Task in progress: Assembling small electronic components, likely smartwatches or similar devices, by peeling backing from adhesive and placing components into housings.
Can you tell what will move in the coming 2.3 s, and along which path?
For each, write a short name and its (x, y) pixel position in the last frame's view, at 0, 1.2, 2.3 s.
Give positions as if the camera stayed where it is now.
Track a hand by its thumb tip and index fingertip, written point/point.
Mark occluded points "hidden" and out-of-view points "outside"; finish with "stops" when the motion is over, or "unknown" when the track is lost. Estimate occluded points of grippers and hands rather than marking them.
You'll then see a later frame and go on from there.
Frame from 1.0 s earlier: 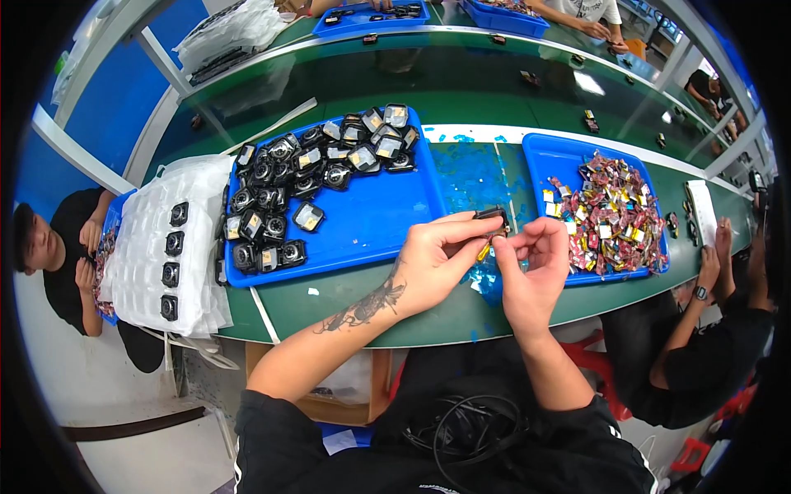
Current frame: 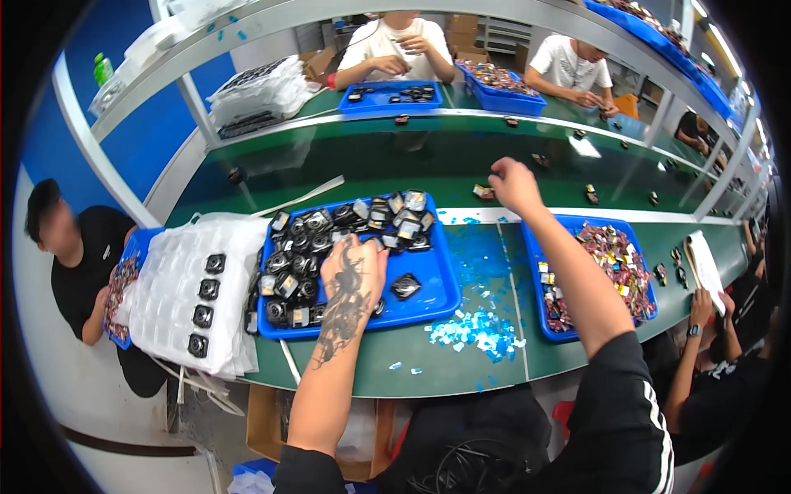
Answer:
left hand: (379, 256)/(369, 257) (396, 241)/(393, 222) (319, 213)/(337, 214)
right hand: (482, 185)/(490, 176) (571, 334)/(560, 332) (383, 199)/(383, 201)

